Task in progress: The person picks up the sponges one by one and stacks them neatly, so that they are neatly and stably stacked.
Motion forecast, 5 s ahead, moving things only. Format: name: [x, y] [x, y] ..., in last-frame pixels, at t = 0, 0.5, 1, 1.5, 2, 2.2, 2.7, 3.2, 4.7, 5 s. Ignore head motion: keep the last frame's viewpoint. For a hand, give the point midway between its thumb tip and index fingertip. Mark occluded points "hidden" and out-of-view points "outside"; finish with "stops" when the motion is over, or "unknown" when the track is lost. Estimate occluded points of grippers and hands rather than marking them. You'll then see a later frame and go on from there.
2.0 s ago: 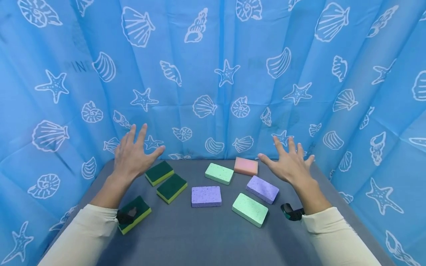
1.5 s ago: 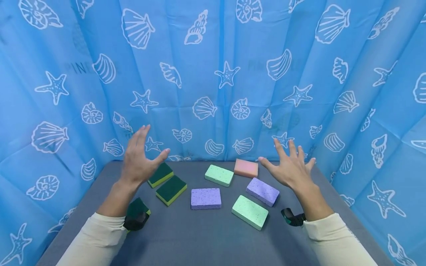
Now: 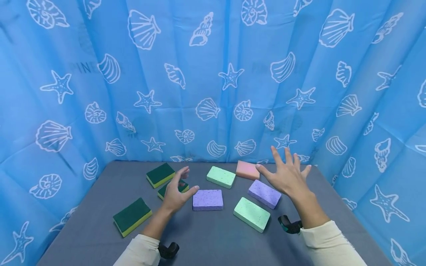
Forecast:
left hand: [197, 177] [203, 186] [203, 193] [202, 197] stops
right hand: [270, 156] [269, 158] [267, 161] [264, 164] [264, 166] [267, 170] [272, 190] [268, 206] [267, 217] [269, 212]

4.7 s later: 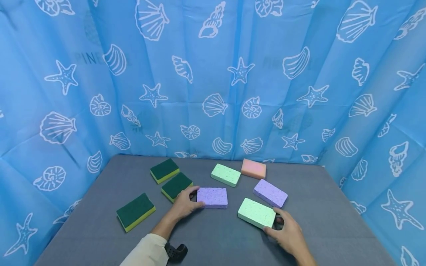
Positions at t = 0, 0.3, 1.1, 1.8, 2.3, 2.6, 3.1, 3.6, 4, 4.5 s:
light green sponge: [256, 214] [259, 209] [254, 190] [229, 181] [219, 184] [215, 188] [215, 191] stops
right hand: [274, 218] [276, 213] [271, 193] [246, 182] [235, 185] [231, 188] [230, 190] stops

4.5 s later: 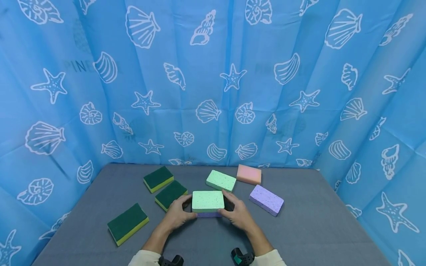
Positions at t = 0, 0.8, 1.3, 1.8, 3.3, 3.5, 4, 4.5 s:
right hand: [225, 199] [225, 201] [224, 200] [224, 200] [285, 182] [291, 184] [287, 193] [282, 202]

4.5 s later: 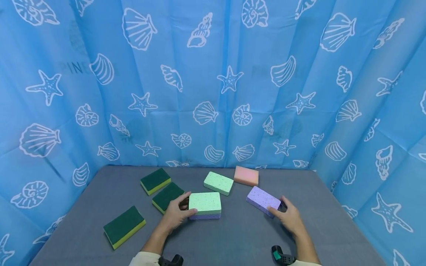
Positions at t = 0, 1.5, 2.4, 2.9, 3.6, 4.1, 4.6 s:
purple sponge: [264, 201] [267, 196] [256, 187] [239, 184] [217, 184] [210, 188] [207, 193]
right hand: [279, 203] [283, 198] [272, 187] [255, 185] [233, 184] [225, 188] [222, 191]

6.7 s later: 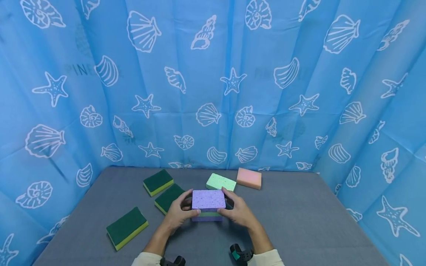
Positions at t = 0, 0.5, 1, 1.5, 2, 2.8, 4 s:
right hand: [223, 198] [223, 198] [224, 197] [242, 182] [240, 181] [236, 187] [244, 185]

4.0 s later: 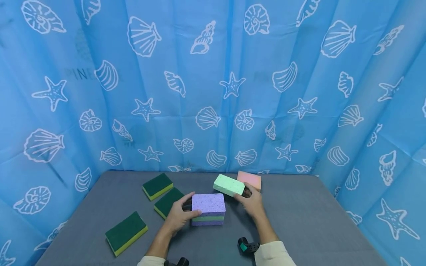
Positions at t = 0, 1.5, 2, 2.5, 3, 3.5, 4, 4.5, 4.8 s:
light green sponge: [229, 186] [229, 179] [220, 182] [216, 186] [212, 190] [210, 195] [209, 198] stops
right hand: [244, 188] [246, 181] [238, 183] [233, 185] [229, 190] [226, 193] [225, 195] stops

